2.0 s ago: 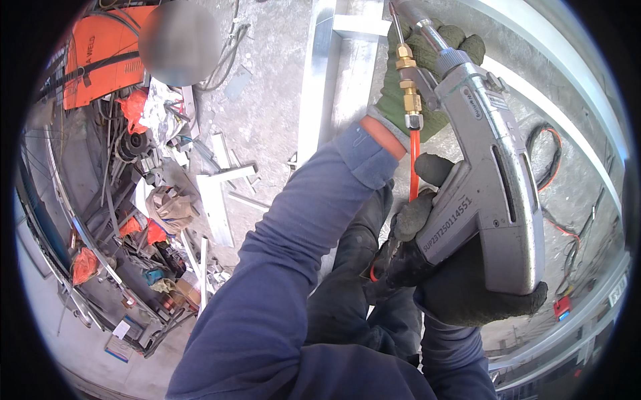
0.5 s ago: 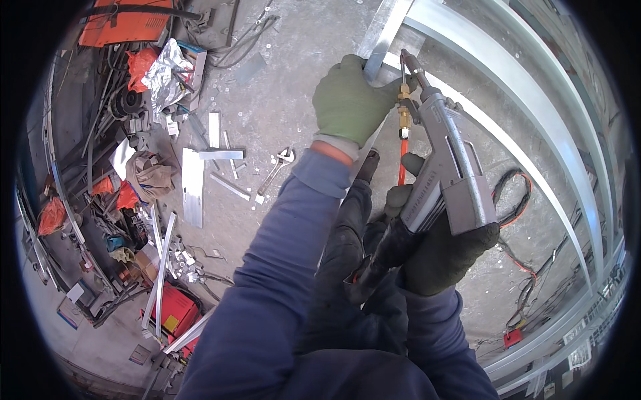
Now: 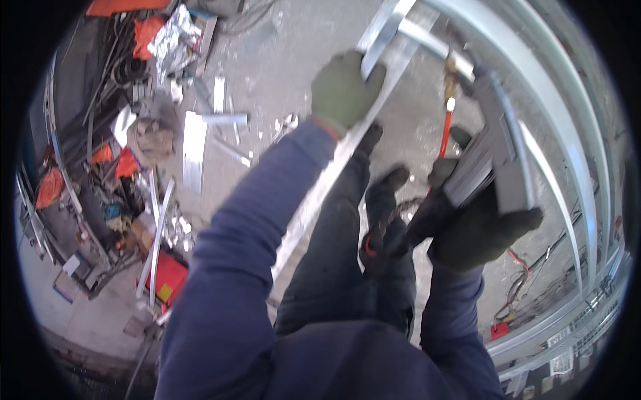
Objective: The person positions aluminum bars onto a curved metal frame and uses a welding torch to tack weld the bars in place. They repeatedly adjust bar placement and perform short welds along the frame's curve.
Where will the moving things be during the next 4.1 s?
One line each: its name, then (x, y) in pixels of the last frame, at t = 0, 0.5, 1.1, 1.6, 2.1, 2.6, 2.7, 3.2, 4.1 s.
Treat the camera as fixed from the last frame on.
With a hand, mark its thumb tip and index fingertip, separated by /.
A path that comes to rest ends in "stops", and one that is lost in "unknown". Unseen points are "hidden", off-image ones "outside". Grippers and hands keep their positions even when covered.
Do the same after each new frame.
silver handheld welding torch: (499, 140) (495, 122) (504, 100) (541, 140) (496, 126) (435, 126) (431, 125) (427, 116) (426, 101)
left hand: (383, 70)/(361, 59) (387, 72)/(366, 68) (382, 77)/(364, 71) (361, 81)/(353, 81) (335, 82)/(336, 83) (332, 82)/(332, 84) (332, 84)/(333, 86) (329, 87)/(334, 88) (331, 89)/(337, 89)
right hand: (555, 217)/(485, 126) (554, 190)/(490, 116) (579, 178)/(493, 104) (600, 213)/(507, 143) (536, 206)/(468, 140) (458, 173)/(420, 152) (448, 171)/(414, 152) (456, 165)/(410, 136) (455, 150)/(425, 120)

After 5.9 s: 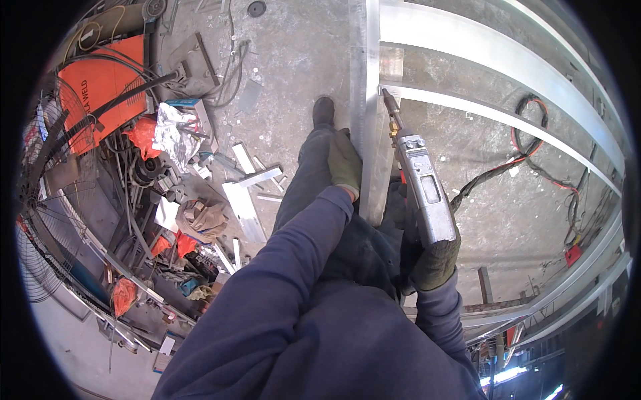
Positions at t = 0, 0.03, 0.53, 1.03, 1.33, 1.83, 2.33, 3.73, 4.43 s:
silver handheld welding torch: (423, 180) (422, 180) (416, 177) (412, 175) (412, 175) (412, 177) (411, 181) (510, 280) (510, 329)
left hand: (343, 137)/(348, 133) (343, 137)/(348, 133) (344, 138)/(349, 132) (345, 137)/(350, 133) (347, 137)/(349, 132) (349, 137)/(350, 132) (345, 136)/(350, 132) (290, 225)/(282, 219) (412, 188)/(404, 174)
right hand: (443, 239)/(421, 185) (443, 238)/(422, 184) (436, 239)/(417, 184) (426, 234)/(421, 175) (427, 237)/(421, 173) (428, 238)/(420, 174) (425, 240)/(422, 178) (505, 306)/(502, 274) (496, 351)/(507, 321)

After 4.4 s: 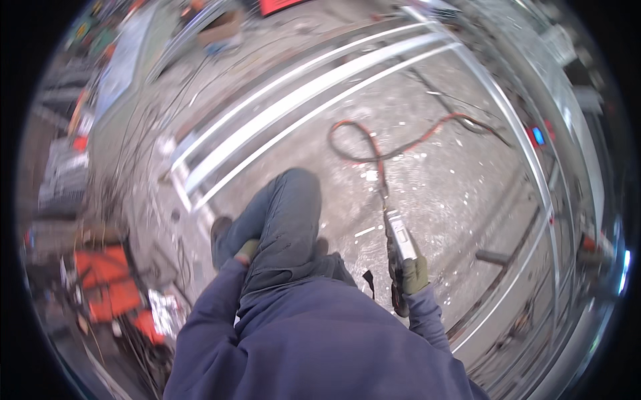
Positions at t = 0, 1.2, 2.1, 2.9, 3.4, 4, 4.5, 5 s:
silver handheld welding torch: (399, 232) (455, 215) (492, 370) (502, 160) (497, 120) (505, 90) (497, 92) (480, 102)
left hand: (268, 244)/(266, 244) (323, 138)/(317, 143) (385, 183)/(373, 183) (300, 160)/(297, 168) (338, 121)/(336, 130) (393, 69)/(388, 78) (402, 52)/(397, 60) (438, 54)/(432, 61)
right hand: (409, 258)/(403, 235) (455, 210)/(483, 199) (481, 370)/(484, 369) (494, 145)/(503, 137) (491, 102)/(499, 97) (499, 76)/(501, 77) (495, 81)/(497, 86) (482, 94)/(482, 98)

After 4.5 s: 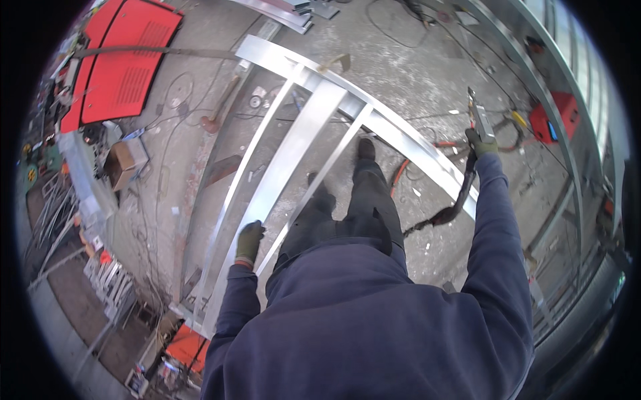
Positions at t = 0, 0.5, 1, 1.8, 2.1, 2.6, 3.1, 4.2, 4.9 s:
silver handheld welding torch: (480, 120) (449, 130) (442, 135) hidden hidden hidden (458, 119) (458, 119) hidden
long aluminum bar: hidden hidden hidden outside outside outside (291, 122) (323, 280) (264, 391)
left hand: (261, 221)/(265, 226) (310, 204)/(309, 210) (313, 201)/(310, 206) (320, 210)/(320, 214) (323, 232)/(326, 238) (317, 222)/(318, 223) (266, 68)/(297, 73) (350, 266)/(307, 215) (265, 342)/(251, 335)
right hand: (467, 133)/(474, 131) (445, 141)/(449, 136) (441, 154)/(447, 150) (403, 71)/(414, 61) (297, 15)/(308, 0) (304, 16)/(315, 10) (438, 185)/(455, 148) (405, 323)/(418, 311) outside/(257, 389)

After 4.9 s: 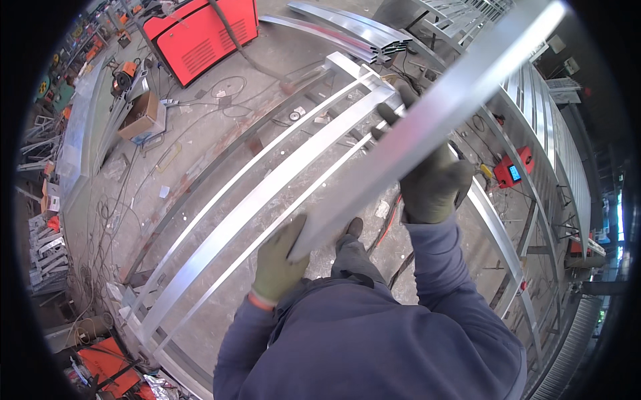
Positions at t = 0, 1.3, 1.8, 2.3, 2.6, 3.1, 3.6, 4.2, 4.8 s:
long aluminum bar: (411, 140) (298, 264) (259, 291) (268, 277) (268, 275) (269, 277) (270, 271) stops
left hand: (305, 249)/(300, 215) (208, 347)/(202, 333) (185, 361)/(182, 352) (193, 352)/(191, 343) (196, 351)/(195, 342) (195, 357)/(196, 350) (193, 353)/(195, 346) (197, 349)/(199, 341) (196, 348)/(198, 341)
right hand: (459, 164)/(421, 94) (313, 232)/(309, 233) (261, 271)/(267, 269) (269, 258)/(271, 262) (270, 257)/(271, 264) (261, 266)/(270, 267) (262, 262)/(271, 266) (270, 256)/(274, 264) (270, 257)/(274, 264)

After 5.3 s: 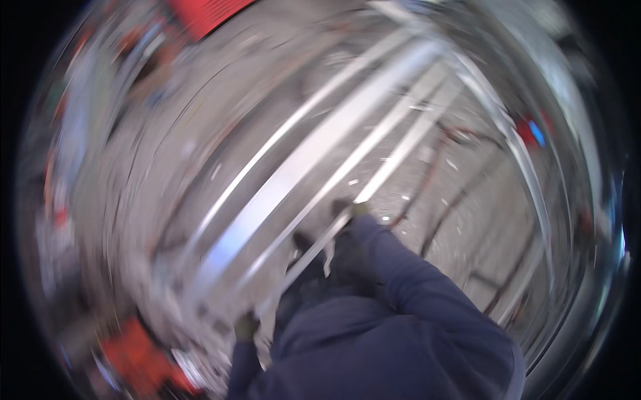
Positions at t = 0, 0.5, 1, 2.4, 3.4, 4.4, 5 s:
long aluminum bar: (335, 228) (294, 280) (279, 278) (301, 294) (297, 297) (297, 290) (295, 284)
left hand: (246, 323)/(241, 312) (264, 312)/(262, 310) (256, 303)/(257, 302) (279, 315)/(281, 315) (273, 316)/(276, 316) (272, 313)/(274, 313) (269, 307)/(272, 306)
right hand: (331, 208)/(330, 214) (307, 258)/(309, 245) (292, 274)/(281, 264) (318, 285)/(304, 278) (312, 289)/(300, 281) (307, 286)/(297, 279) (305, 279)/(297, 274)

